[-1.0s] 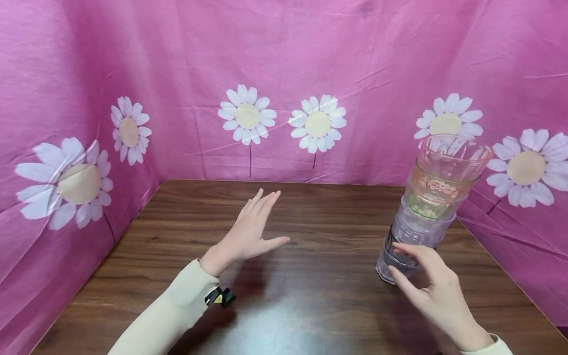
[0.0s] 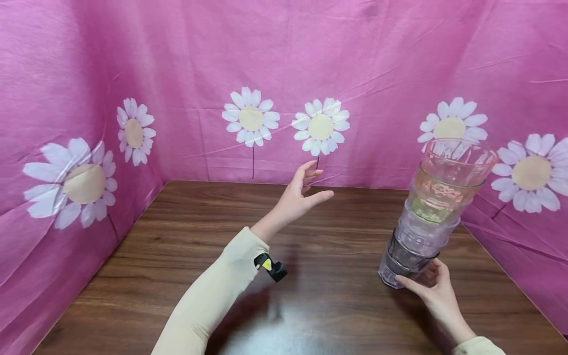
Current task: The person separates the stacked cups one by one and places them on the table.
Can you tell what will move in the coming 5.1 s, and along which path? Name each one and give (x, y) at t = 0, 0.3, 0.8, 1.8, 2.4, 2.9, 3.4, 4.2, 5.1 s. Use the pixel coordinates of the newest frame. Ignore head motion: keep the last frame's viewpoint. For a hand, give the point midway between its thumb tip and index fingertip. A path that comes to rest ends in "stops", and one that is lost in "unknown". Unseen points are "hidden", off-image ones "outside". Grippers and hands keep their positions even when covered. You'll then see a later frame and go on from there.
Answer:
pink translucent cup: (453, 172) (453, 172) (453, 172) (454, 172) (456, 169) (461, 144) (432, 125) (364, 153) (323, 181)
left hand: (330, 176) (359, 165) (408, 144) (460, 152) (462, 153) (457, 130) (428, 111) (363, 140) (324, 172)

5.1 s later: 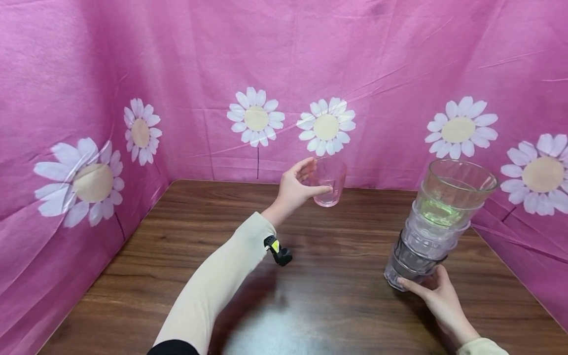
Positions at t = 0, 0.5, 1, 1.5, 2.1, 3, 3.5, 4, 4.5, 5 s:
pink translucent cup: (328, 181) (302, 189) (273, 193) (250, 196) (226, 200) (220, 202) stops
left hand: (329, 173) (302, 182) (274, 187) (249, 190) (224, 193) (216, 198) (215, 198) (210, 194) (215, 177) (252, 164)

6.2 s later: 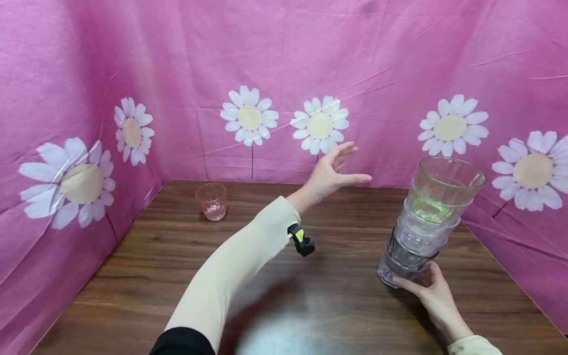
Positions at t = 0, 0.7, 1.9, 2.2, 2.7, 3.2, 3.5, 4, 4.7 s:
green translucent cup: (443, 189) (443, 189) (444, 190) (444, 190) (444, 188) (446, 176) (444, 164) (422, 146) (367, 157)
left hand: (369, 159) (441, 158) (453, 171) (454, 172) (454, 169) (452, 159) (443, 149) (418, 131) (365, 144)

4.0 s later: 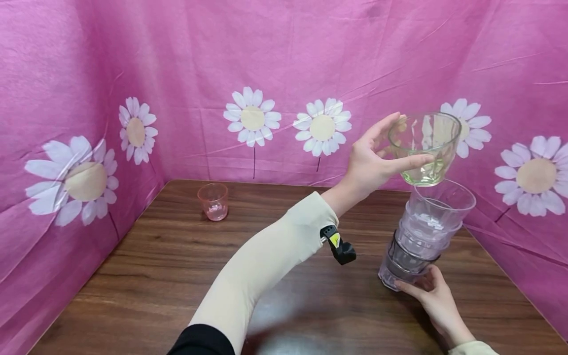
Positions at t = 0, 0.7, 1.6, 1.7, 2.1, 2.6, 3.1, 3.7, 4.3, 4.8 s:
green translucent cup: (424, 149) (369, 159) (329, 186) (326, 188) (311, 193) (294, 195) (275, 201) (260, 202) (256, 202) (255, 201)
left hand: (421, 133) (368, 146) (333, 174) (330, 176) (315, 182) (297, 186) (278, 191) (262, 194) stops

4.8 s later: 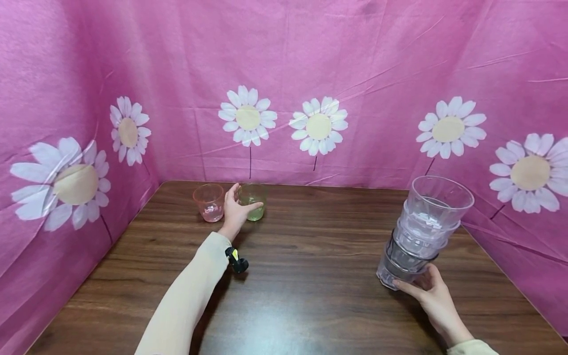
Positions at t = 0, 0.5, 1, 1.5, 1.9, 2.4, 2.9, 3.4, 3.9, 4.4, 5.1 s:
clear cup: (437, 205) (437, 205) (437, 205) (437, 205) (437, 205) (437, 205) (437, 205) (437, 205) (436, 205) (436, 203) (427, 179)
left hand: (254, 194) (256, 187) (263, 177) (296, 174) (334, 176) (378, 181) (422, 186) (446, 191) (440, 196) (441, 194) (425, 168)

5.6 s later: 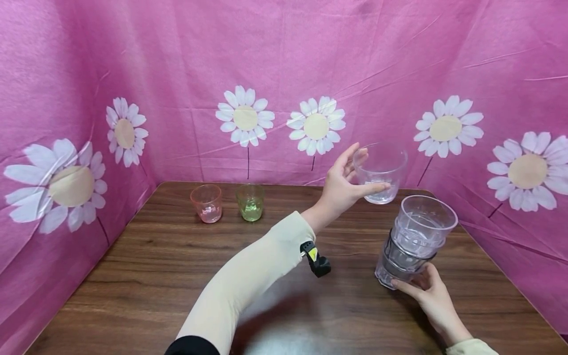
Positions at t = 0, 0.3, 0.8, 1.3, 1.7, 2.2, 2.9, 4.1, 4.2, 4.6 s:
clear cup: (380, 174) (358, 182) (332, 195) (313, 199) (303, 201) (296, 203) stops
left hand: (380, 163) (360, 172) (335, 185) (315, 191) (306, 195) (299, 198) (296, 199) (304, 185) (309, 184) (329, 183)

